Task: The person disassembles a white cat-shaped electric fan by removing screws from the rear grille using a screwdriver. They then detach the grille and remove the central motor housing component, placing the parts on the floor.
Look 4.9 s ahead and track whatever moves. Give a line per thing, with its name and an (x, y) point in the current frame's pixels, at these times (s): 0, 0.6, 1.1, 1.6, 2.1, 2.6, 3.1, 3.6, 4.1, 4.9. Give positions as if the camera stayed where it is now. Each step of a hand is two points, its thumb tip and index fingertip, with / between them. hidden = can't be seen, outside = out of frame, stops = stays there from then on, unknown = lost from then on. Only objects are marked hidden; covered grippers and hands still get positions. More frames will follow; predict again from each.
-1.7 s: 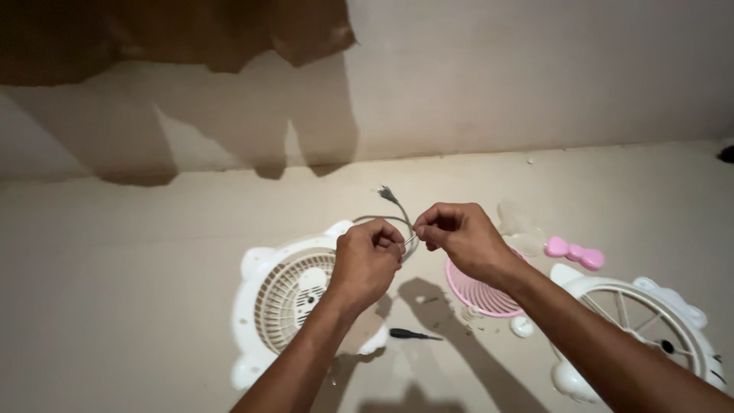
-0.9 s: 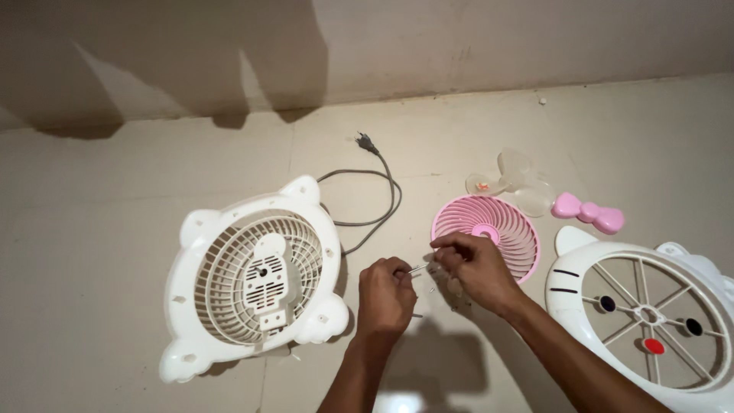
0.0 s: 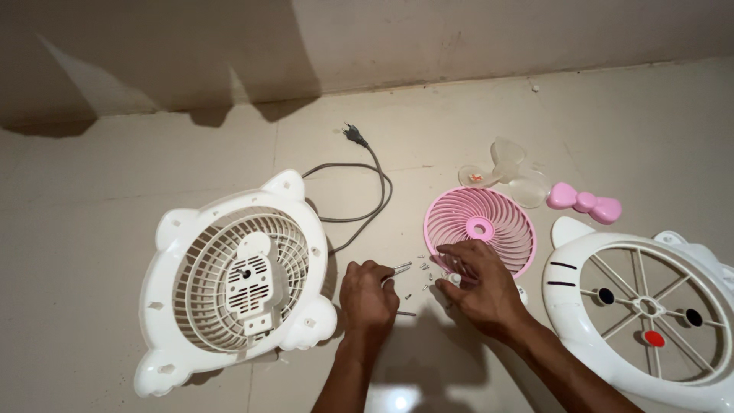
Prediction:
white cat-shaped fan body with grille: (240, 281) (240, 281) (240, 281) (240, 281) (240, 281) (240, 281) (240, 281) (243, 273) (241, 280) (266, 287)
black-handled screwdriver: (403, 313) (392, 310) (393, 306) (395, 254) (339, 246) (303, 242) (287, 253) (300, 259) (322, 266) (329, 275)
left hand: (388, 283)/(392, 274) (377, 326)/(387, 309) (377, 321)/(386, 311) (395, 267)/(394, 256) (323, 257)/(324, 245) (235, 277)/(232, 254) (184, 320)/(159, 281) (190, 328)/(177, 292) (192, 339)/(164, 289) (217, 356)/(201, 290)
right hand: (440, 283)/(440, 249) (436, 285)/(438, 251) (442, 290)/(440, 260) (436, 275)/(441, 242) (376, 267)/(367, 245) (313, 265)/(309, 253) (289, 264)/(288, 261) (302, 268)/(302, 266) (313, 273)/(312, 266) (316, 289)/(317, 275)

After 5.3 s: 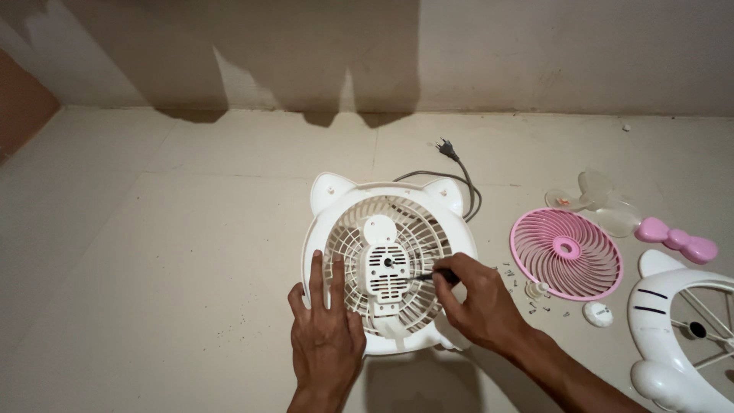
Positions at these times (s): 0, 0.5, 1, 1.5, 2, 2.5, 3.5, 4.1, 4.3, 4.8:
black-handled screwdriver: (434, 275) (418, 300) (409, 299) (404, 300) (405, 304) (402, 300) (398, 306) stops
left hand: (345, 320)/(336, 254) (346, 320)/(335, 255) (347, 310)/(336, 249) (345, 315)/(331, 254) (345, 316)/(333, 256) (351, 307)/(343, 245) (355, 309)/(347, 245) stops
right hand: (438, 280)/(437, 270) (421, 305)/(421, 298) (407, 300)/(419, 302) (409, 312)/(407, 298) (398, 308)/(416, 310) (402, 306)/(412, 304) (410, 314)/(398, 302) (403, 303)/(408, 307) (402, 314)/(402, 304) (407, 319)/(407, 307)

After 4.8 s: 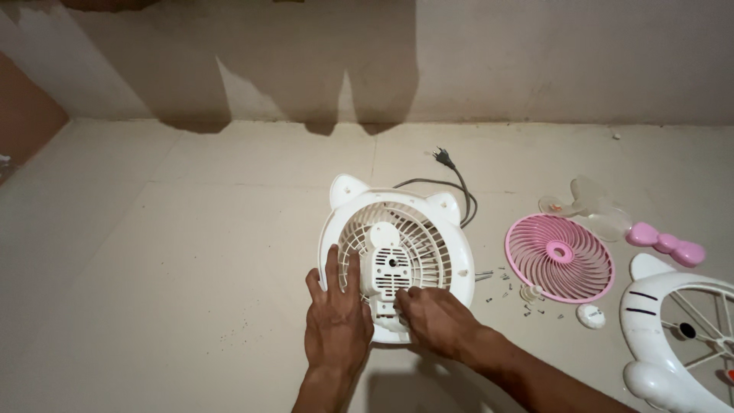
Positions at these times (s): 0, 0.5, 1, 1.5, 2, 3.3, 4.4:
right hand: (409, 318)/(409, 307) (407, 314)/(413, 309) (406, 308)/(411, 306) (406, 301)/(409, 300) (396, 288)/(409, 295) (412, 301)/(388, 276) (401, 305)/(409, 298)

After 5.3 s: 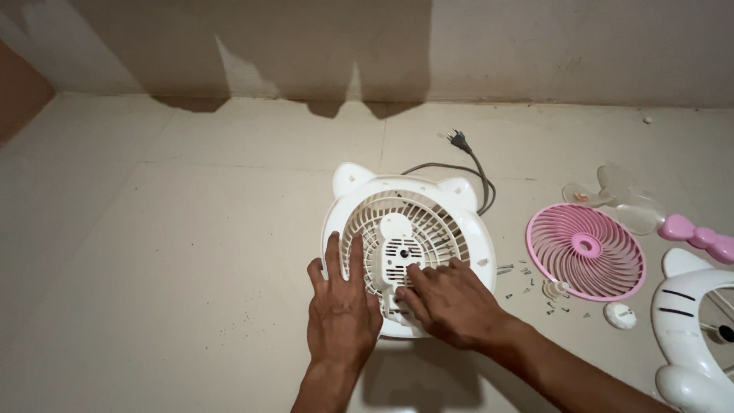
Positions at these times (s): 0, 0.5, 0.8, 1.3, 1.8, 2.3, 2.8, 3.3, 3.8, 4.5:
black-handled screwdriver: (401, 301) (398, 296) (424, 296) (427, 290) hidden hidden hidden hidden hidden hidden
right hand: (403, 295)/(417, 288) (405, 311)/(399, 296) (431, 288)/(439, 291) (435, 289)/(440, 285) (420, 299)/(435, 299) (413, 301)/(424, 293) (437, 309)/(419, 297) (438, 313)/(421, 299) (432, 305)/(415, 284) (435, 309)/(417, 286)

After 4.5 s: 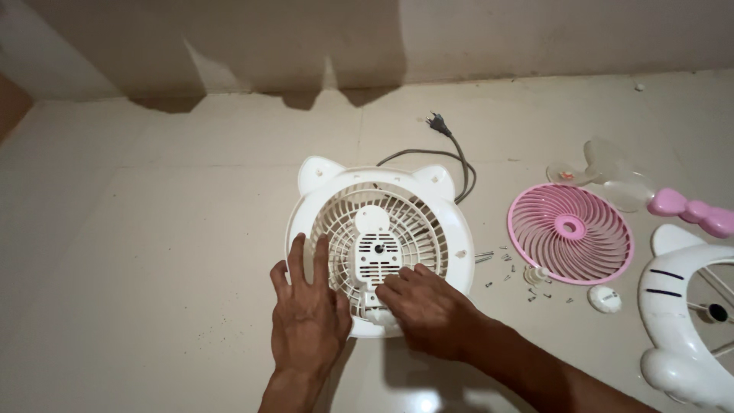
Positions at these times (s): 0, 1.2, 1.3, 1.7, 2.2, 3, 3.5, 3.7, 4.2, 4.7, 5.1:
black-handled screwdriver: hidden hidden (389, 298) (388, 298) (386, 298) (376, 298) (374, 298) (376, 299) (377, 297) hidden hidden
right hand: (405, 310)/(385, 288) (390, 304)/(397, 280) (387, 294)/(388, 272) (391, 306)/(390, 280) (395, 303)/(394, 296) (390, 297)/(377, 281) (376, 301)/(379, 294) (379, 305)/(386, 297) (380, 304)/(379, 290) (385, 305)/(389, 295) (387, 307)/(372, 296)

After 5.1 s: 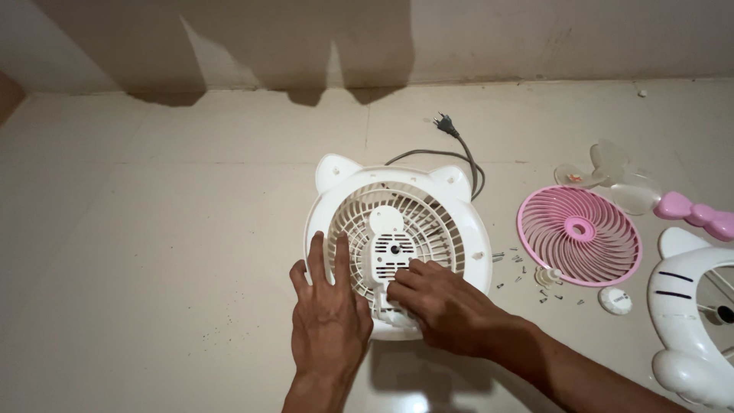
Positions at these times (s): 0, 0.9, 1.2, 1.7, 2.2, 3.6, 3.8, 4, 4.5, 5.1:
right hand: (404, 307)/(389, 296) (407, 300)/(417, 292) (412, 307)/(408, 292) (398, 297)/(425, 304) (404, 306)/(409, 294) (428, 292)/(430, 287) (427, 294)/(431, 291) (422, 299)/(431, 298) (425, 305)/(422, 294) (430, 305)/(406, 281)

